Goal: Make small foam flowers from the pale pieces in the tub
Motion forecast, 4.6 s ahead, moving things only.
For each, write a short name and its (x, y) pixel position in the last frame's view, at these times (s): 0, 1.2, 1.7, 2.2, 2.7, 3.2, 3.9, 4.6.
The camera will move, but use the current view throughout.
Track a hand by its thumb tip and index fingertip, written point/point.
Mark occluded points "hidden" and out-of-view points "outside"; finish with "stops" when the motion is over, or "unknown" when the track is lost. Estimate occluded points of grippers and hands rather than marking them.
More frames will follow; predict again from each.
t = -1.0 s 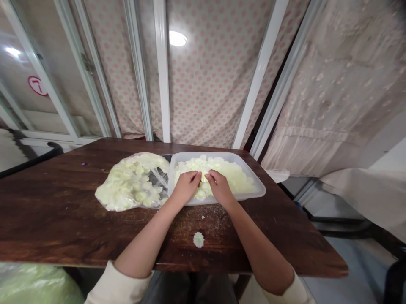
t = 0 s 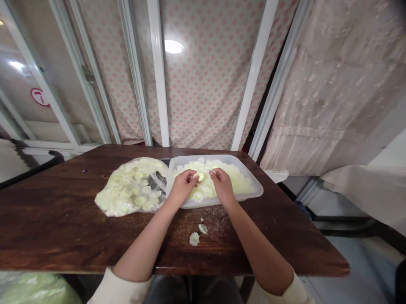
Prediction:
right hand: (211, 172)/(210, 177) (203, 177)/(206, 175) (203, 177)/(202, 181) (202, 178)/(207, 183) (202, 178)/(210, 184) (202, 177)/(202, 182) (207, 174)/(208, 179) (203, 177)/(204, 184)

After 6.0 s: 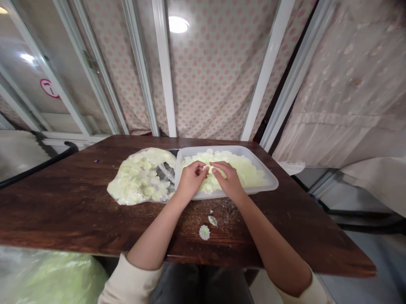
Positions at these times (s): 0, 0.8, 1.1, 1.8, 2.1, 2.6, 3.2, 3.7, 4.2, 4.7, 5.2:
small stack of pale foam petals: (208, 167) (207, 168) (210, 171) (207, 168) (212, 174) (214, 173) (211, 174) (209, 170) (208, 168) (207, 172) (211, 171)
left hand: (209, 168)/(207, 169) (208, 167)/(206, 171) (209, 169)/(207, 174) (206, 167)/(210, 163) (214, 169)/(210, 178) (215, 170)/(211, 178) (212, 168)/(208, 178) (209, 166)/(206, 175) (209, 167)/(207, 173) (208, 164)/(205, 173) (210, 167)/(208, 176)
right hand: (214, 169)/(209, 166) (213, 168)/(218, 160) (213, 169)/(210, 172) (216, 165)/(219, 173) (214, 168)/(217, 177) (216, 166)/(221, 175) (213, 168)/(216, 175) (213, 168)/(210, 173) (211, 170)/(211, 175) (209, 171)/(210, 178) (214, 168)/(214, 175)

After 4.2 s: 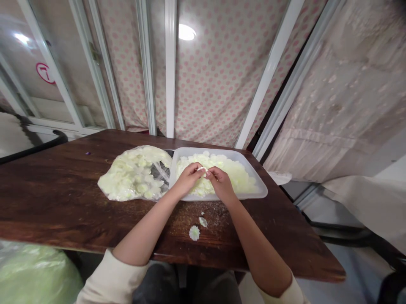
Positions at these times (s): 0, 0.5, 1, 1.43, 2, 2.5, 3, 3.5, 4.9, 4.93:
right hand: (207, 172)/(206, 177) (205, 173)/(205, 180) (210, 171)/(209, 177) (217, 166)/(219, 175) (214, 168)/(223, 181) (209, 170)/(209, 181) (218, 166)/(219, 177) (213, 168)/(216, 177) (219, 166)/(220, 175) (219, 166)/(220, 173)

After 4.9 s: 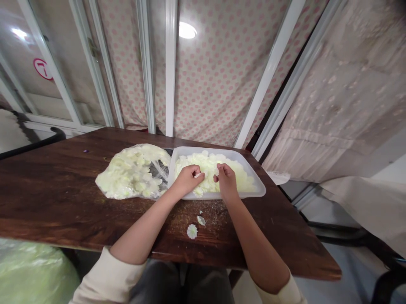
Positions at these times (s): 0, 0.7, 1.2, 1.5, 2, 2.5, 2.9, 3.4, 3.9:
small stack of pale foam petals: (199, 175) (204, 169) (204, 170) (204, 172) (206, 172) (207, 172) (209, 175) (206, 171) (206, 171)
right hand: (218, 165)/(219, 171) (206, 170)/(208, 175) (206, 171)/(202, 172) (205, 171)/(206, 176) (209, 168)/(210, 176) (209, 169)/(212, 174) (211, 168)/(213, 176) (211, 167)/(209, 165) (213, 167)/(213, 173)

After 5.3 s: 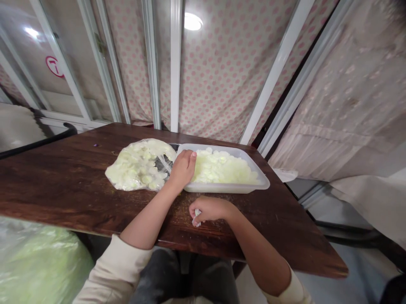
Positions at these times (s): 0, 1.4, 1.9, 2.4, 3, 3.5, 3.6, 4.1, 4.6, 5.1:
round scalloped foam flower piece: (197, 216) (220, 170) (225, 171) (223, 171) (223, 173) (218, 172) (217, 172) (211, 171) stops
left hand: (194, 153)/(197, 158) (192, 152)/(199, 160) (176, 146)/(183, 152) (164, 166)/(162, 164) (163, 166)/(164, 159) (213, 174)/(212, 174) (215, 176)/(215, 175) (213, 178)/(217, 169) (211, 174)/(215, 170) (207, 176)/(213, 169)
right hand: (195, 227)/(196, 221) (216, 168)/(217, 170) (218, 167)/(216, 164) (218, 167)/(215, 168) (217, 168)/(215, 171) (214, 169)/(209, 169) (213, 169)/(208, 171) (210, 173)/(210, 171) (212, 172)/(213, 170) (208, 173)/(211, 171)

